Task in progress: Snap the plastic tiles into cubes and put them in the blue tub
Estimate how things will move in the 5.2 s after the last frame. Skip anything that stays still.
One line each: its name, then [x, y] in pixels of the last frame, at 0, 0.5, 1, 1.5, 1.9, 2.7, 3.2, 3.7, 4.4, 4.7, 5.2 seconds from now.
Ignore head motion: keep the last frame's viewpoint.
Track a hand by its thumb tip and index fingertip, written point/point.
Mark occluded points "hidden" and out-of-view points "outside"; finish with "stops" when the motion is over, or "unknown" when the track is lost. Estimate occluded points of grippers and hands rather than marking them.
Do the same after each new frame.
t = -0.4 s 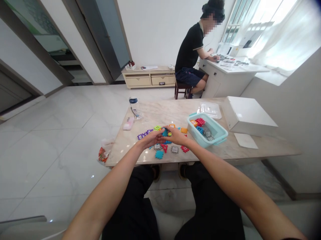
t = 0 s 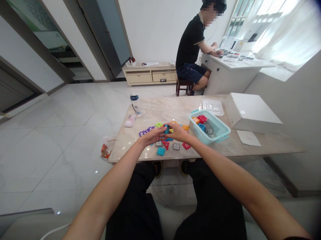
teal tile cube: [168, 130] [166, 129] [167, 128] [170, 128] [166, 129] [159, 132] [163, 134] stops
dark blue square tile: hidden hidden hidden hidden hidden hidden [174, 134] [180, 130] [176, 128] hidden hidden
left hand: [168, 128]/[168, 129] [167, 129]/[168, 130] [166, 126]/[167, 129] [171, 128]/[171, 129] [166, 129]/[163, 134] [160, 134]/[158, 133] [162, 133]/[159, 131] [174, 137]/[170, 135] [172, 126]/[171, 130] [169, 126]/[169, 131] [166, 128]/[166, 132]
right hand: [165, 135]/[163, 127] [163, 135]/[162, 129] [164, 134]/[162, 124] [168, 133]/[166, 125] [168, 134]/[168, 124] [171, 141]/[172, 135] [175, 137]/[175, 131] [179, 134]/[181, 128] [173, 132]/[175, 127] [169, 131]/[171, 127] [166, 135]/[167, 124]

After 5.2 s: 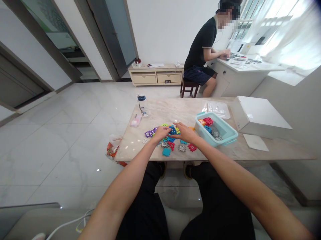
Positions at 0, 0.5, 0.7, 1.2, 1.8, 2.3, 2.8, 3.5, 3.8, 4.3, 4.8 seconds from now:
dark blue tile cube: [173, 130] [176, 129] [176, 128] [176, 129] [172, 128] [171, 128] [176, 129] [162, 127] [162, 128] [163, 130] [161, 129]
left hand: [173, 129]/[172, 132] [174, 124]/[175, 131] [175, 123]/[177, 129] [177, 128]/[177, 130] [170, 126]/[171, 129] [169, 125]/[171, 127] [178, 129]/[176, 130] [165, 127]/[162, 128] [165, 128]/[162, 130] [166, 130]/[163, 132] [166, 130]/[162, 132]
right hand: [172, 135]/[173, 125] [173, 134]/[173, 127] [173, 133]/[173, 126] [173, 134]/[173, 128] [170, 133]/[169, 125] [169, 133]/[169, 124] [174, 134]/[174, 126] [181, 137]/[181, 134] stops

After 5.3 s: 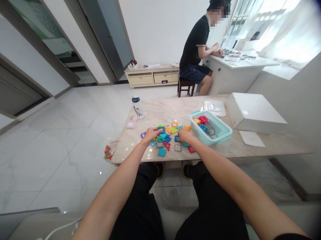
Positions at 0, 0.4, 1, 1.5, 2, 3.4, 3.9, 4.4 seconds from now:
dark blue tile cube: [161, 130] [163, 130] [166, 128] [168, 131] [167, 129] [159, 127] [156, 129] [156, 129]
dark blue square tile: [177, 138] [172, 128] [171, 128] hidden hidden hidden hidden hidden
left hand: [165, 130]/[162, 132] [166, 129]/[163, 132] [170, 128]/[168, 131] [171, 131]/[169, 134] [166, 126]/[170, 131] [162, 127]/[161, 129] [159, 128]/[157, 130] [159, 128]/[157, 131]
right hand: [179, 140]/[179, 135] [173, 129]/[175, 130] [170, 129]/[170, 130] [166, 136]/[166, 132] [165, 134]/[163, 125] [168, 134]/[169, 129] [168, 142]/[172, 138] [169, 141]/[172, 139]

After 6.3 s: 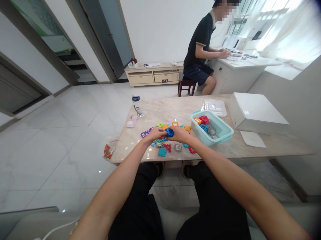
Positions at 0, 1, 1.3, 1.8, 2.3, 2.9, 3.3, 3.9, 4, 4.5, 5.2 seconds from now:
left hand: [170, 134]/[168, 136] [168, 127]/[169, 130] [168, 129]/[169, 131] [167, 128]/[169, 132] [166, 126]/[169, 129] [166, 128]/[167, 129] [168, 130]/[169, 130] [171, 130]/[169, 131] [170, 131]/[167, 133] [166, 131]/[162, 136] [165, 131]/[161, 135]
right hand: [167, 139]/[168, 133] [161, 136]/[163, 130] [162, 138]/[161, 126] [163, 137]/[162, 130] [164, 135]/[163, 128] [165, 135]/[163, 126] [166, 136]/[164, 127] [169, 135]/[166, 126] [169, 135]/[166, 128] [167, 135]/[165, 128] [169, 134]/[170, 133]

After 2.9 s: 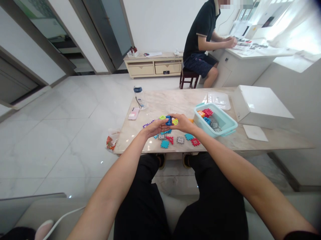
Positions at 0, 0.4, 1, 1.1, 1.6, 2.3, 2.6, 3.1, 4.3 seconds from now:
left hand: [169, 120]/[170, 122] [171, 122]/[172, 122] [174, 122]/[172, 124] [173, 123]/[169, 125] [169, 123]/[165, 128] stops
right hand: [168, 127]/[166, 118] [169, 128]/[167, 119] [171, 127]/[169, 119] [172, 128]/[169, 120] [170, 128]/[167, 120] [171, 126]/[172, 126] [173, 127]/[173, 127] stops

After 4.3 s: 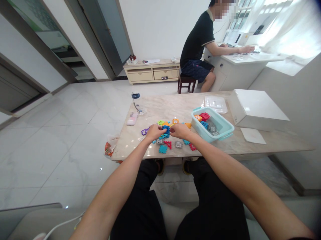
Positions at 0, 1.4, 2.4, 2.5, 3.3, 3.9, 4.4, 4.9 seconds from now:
dark blue tile cube: [166, 129] [166, 129] [168, 125] [169, 125] [166, 128] [157, 124] [152, 126] [151, 127]
left hand: [166, 130]/[161, 134] [167, 129]/[162, 134] [169, 124]/[170, 126] [169, 123]/[169, 126] [166, 126]/[164, 129] [157, 122]/[155, 125] [152, 123]/[151, 126] [152, 125]/[150, 128]
right hand: [171, 133]/[171, 133] [168, 136]/[167, 126] [165, 132]/[165, 124] [165, 132]/[165, 123] [166, 133]/[166, 124] [176, 135]/[174, 134] [170, 137]/[170, 132] [170, 136]/[169, 129]

